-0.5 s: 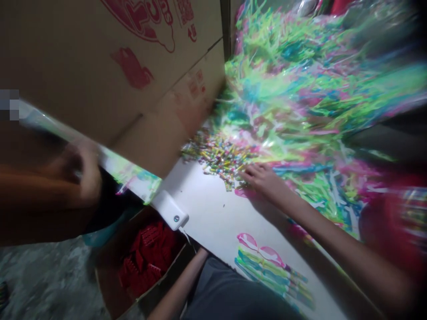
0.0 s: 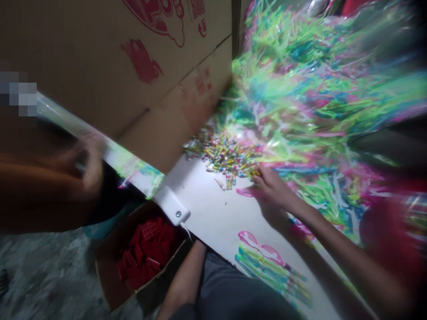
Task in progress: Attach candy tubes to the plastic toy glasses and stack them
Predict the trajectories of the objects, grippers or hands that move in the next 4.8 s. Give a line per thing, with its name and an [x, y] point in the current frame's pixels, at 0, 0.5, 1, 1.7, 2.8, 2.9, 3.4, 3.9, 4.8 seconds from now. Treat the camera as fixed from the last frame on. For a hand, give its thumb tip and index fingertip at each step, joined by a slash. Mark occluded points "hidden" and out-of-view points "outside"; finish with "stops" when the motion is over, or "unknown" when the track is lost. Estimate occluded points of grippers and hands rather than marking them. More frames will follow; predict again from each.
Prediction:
bunch of candy tubes: hidden [260, 175] [256, 173] [366, 252] [376, 314] outside [314, 275] [313, 276] [304, 253]
small candy tube: [220, 184] [220, 184] [204, 185] [329, 227] hidden hidden hidden hidden hidden
right hand: [253, 177]/[250, 178] [251, 169]/[253, 175] [243, 176]/[247, 174] [377, 236]/[345, 224] unknown

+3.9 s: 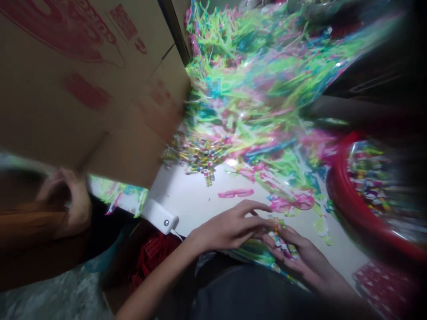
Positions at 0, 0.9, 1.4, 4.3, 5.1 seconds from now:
bunch of candy tubes: [283, 243] [273, 224] [279, 226] [284, 234] [292, 235]
left hand: [255, 222]/[269, 219] [258, 210]/[262, 201] [209, 181]/[206, 181] [272, 199]/[285, 200] [252, 196]/[250, 186]
right hand: [271, 225]/[268, 231] [265, 213]/[260, 207] [270, 210]/[265, 211] [258, 258]/[282, 211] [279, 239]/[270, 248]

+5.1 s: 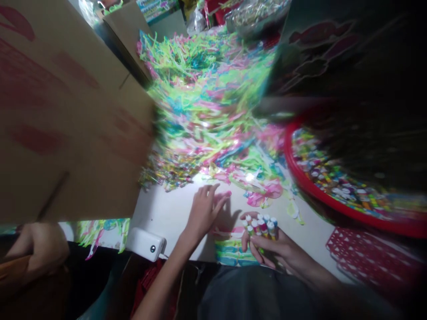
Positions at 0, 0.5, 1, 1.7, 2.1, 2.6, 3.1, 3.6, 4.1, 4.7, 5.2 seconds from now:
bunch of candy tubes: [260, 228] hidden hidden [273, 230] [269, 220] [278, 215] [283, 213] [272, 222] [269, 230] [291, 212] [295, 215]
pink plastic toy glasses: [230, 234] [230, 234] [230, 234] [230, 234] [230, 234] [230, 234] [240, 225] [241, 234] stops
pink plastic toy glasses: [219, 197] [235, 218] [233, 224] [230, 215] [239, 222] [242, 218] [245, 216] [241, 231] stops
pink plastic toy glasses: [264, 193] [264, 193] [264, 193] [264, 193] [264, 193] [264, 193] [264, 193] [264, 193] [264, 193] [262, 193] [267, 213]
left hand: [226, 200]/[224, 190] [248, 223]/[255, 213] [251, 228]/[257, 215] [247, 221]/[248, 219] [238, 229]/[239, 218] [218, 238]/[233, 229] [223, 228]/[232, 222] [228, 229]/[235, 221] [216, 223]/[221, 219] [255, 200]/[251, 199] [267, 228]/[263, 208]

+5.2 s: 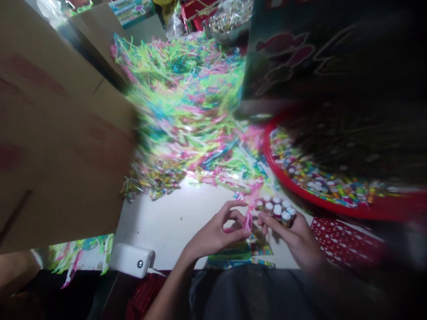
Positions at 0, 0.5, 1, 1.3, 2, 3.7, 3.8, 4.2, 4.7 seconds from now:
bunch of candy tubes: [276, 212] [281, 215] [288, 219] [284, 226] [271, 231] [277, 198] [275, 197] [267, 199] [271, 208]
pink plastic toy glasses: [250, 213] [232, 212] [221, 224] [220, 223] [218, 226] [229, 230] stops
green plastic toy glasses: hidden hidden hidden hidden hidden hidden hidden [212, 181] [224, 188]
left hand: [251, 229]/[247, 209] [226, 202]/[234, 209] [242, 229]/[248, 218] [243, 232]/[247, 218] [239, 232]/[242, 225] [240, 192]/[237, 189] [235, 190]/[236, 185] [229, 187]/[229, 181] [240, 198]/[229, 192]

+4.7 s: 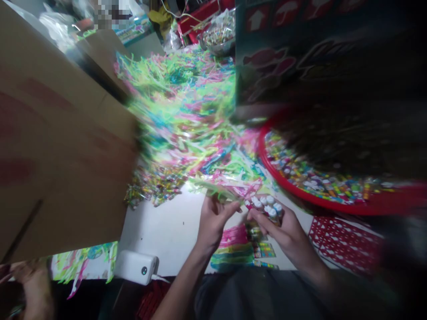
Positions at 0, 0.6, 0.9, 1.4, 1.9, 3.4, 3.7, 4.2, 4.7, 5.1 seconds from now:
bunch of candy tubes: [266, 208] [285, 236] [274, 252] [253, 210] [254, 222] [259, 208] [246, 219] [257, 221] [258, 226] [257, 242]
green plastic toy glasses: [215, 189] [203, 213] [201, 213] [221, 219] [223, 226] stops
green plastic toy glasses: hidden hidden hidden hidden [196, 181] [185, 214] [183, 215] [181, 235] [186, 242] [181, 237]
left hand: [236, 200]/[226, 194] [245, 231]/[234, 223] [239, 226]/[230, 222] [202, 209]/[200, 206] [198, 192]/[198, 183] [195, 202]/[205, 202] [213, 211]/[216, 209] [230, 226]/[225, 225] [228, 231]/[228, 229] [229, 228]/[227, 229]
right hand: [251, 208]/[252, 210] [254, 231]/[249, 224] [251, 247]/[242, 235] [255, 215]/[243, 205] [265, 225]/[246, 217] [237, 207]/[240, 206] [226, 222]/[241, 238] [234, 219]/[239, 213] [246, 228]/[238, 220] [249, 236]/[234, 224]

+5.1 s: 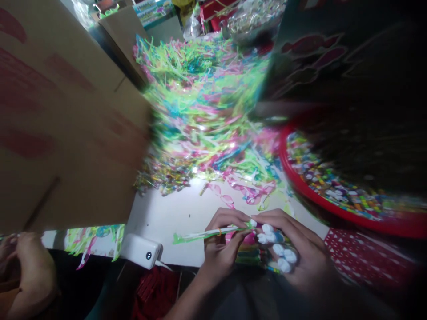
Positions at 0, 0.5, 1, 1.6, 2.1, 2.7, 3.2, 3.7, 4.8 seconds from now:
bunch of candy tubes: [278, 248] [274, 238] [270, 213] [259, 219] [277, 209] [308, 225] [292, 232] [299, 233] [309, 220]
green plastic toy glasses: [212, 234] [212, 216] [241, 205] [238, 221] [238, 221] hidden hidden hidden hidden
pink plastic toy glasses: [222, 196] [222, 196] [222, 186] [222, 179] [238, 214] [234, 221] [226, 225] [243, 235] [246, 236]
left hand: [244, 229]/[243, 229] [246, 216]/[240, 218] [219, 204]/[224, 200] [218, 186]/[217, 182] [237, 202]/[240, 209] [248, 226]/[257, 217] [250, 229]/[255, 217] [258, 232]/[261, 217] [261, 213]/[254, 213]
right hand: [267, 240]/[252, 225] [258, 235]/[246, 219] [269, 216]/[264, 213] [270, 225]/[250, 213] [261, 210]/[260, 199] [273, 220]/[273, 215] [276, 228]/[263, 217] [268, 227]/[264, 217] [271, 215]/[264, 208]

